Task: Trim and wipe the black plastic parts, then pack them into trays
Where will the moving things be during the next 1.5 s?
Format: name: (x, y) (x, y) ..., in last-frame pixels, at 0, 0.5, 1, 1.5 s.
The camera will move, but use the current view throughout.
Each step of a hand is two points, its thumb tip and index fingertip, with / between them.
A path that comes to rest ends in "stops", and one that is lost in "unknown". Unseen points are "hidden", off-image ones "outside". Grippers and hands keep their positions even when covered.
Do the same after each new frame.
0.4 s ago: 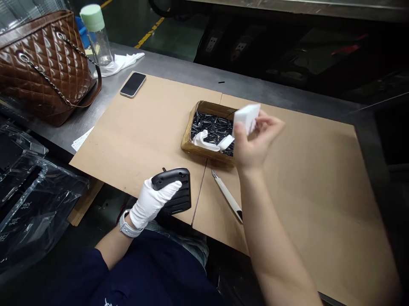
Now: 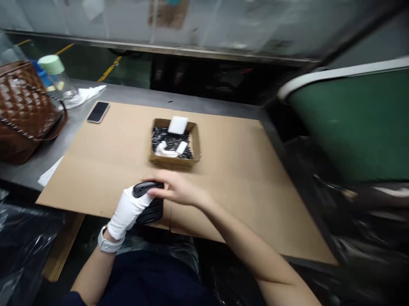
black plastic part: (150, 202) (180, 208) (249, 255) hidden
left hand: (157, 191)/(157, 186) (179, 208)/(165, 209) (249, 257)/(223, 247) (214, 200)/(199, 173)
right hand: (150, 183)/(147, 176) (197, 210)/(190, 182) (293, 292)/(260, 254) unknown

